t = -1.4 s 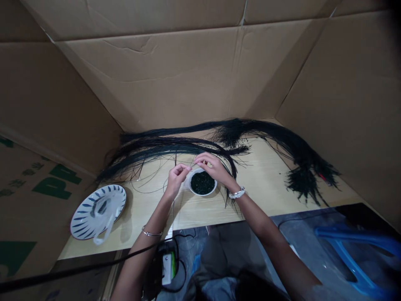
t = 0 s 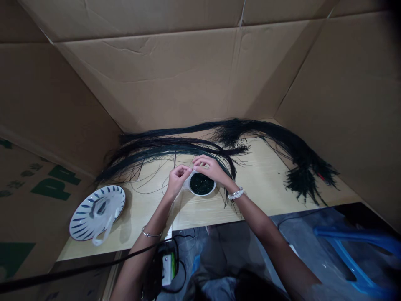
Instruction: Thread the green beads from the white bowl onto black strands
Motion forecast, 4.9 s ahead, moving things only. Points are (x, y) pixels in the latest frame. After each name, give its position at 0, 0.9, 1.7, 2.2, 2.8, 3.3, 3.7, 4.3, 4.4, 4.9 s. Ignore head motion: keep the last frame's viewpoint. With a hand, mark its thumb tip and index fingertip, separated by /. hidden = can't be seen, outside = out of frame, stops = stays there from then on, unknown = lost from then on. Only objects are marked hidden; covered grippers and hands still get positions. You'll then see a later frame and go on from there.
right hand: (194, 168)/(194, 168) (196, 164)/(196, 168) (198, 165)/(198, 170) (199, 180)/(199, 181) (199, 160)/(197, 158) (198, 164)/(197, 160) (197, 167)/(197, 162) (195, 167)/(196, 163) stops

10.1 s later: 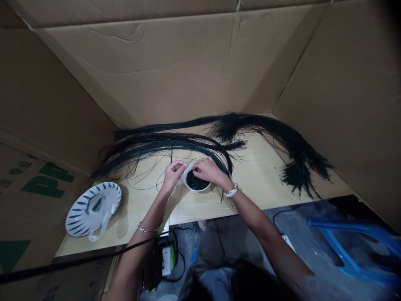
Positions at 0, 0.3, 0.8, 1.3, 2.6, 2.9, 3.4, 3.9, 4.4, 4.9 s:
right hand: (194, 170)/(195, 174) (194, 176)/(195, 178) (192, 161)/(192, 164) (192, 159)/(192, 163) (193, 160)/(192, 161) (193, 161)/(192, 161) (193, 161)/(192, 161) (192, 162)/(192, 161) (192, 163)/(192, 164) (192, 163)/(192, 165)

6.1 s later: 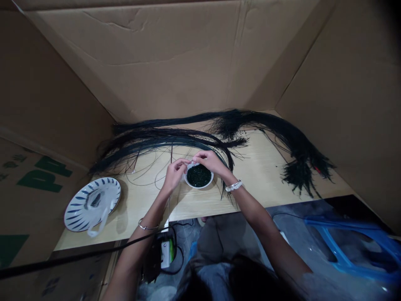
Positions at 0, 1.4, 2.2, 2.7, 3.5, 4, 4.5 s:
right hand: (192, 159)/(193, 163) (194, 167)/(193, 169) (195, 156)/(192, 154) stops

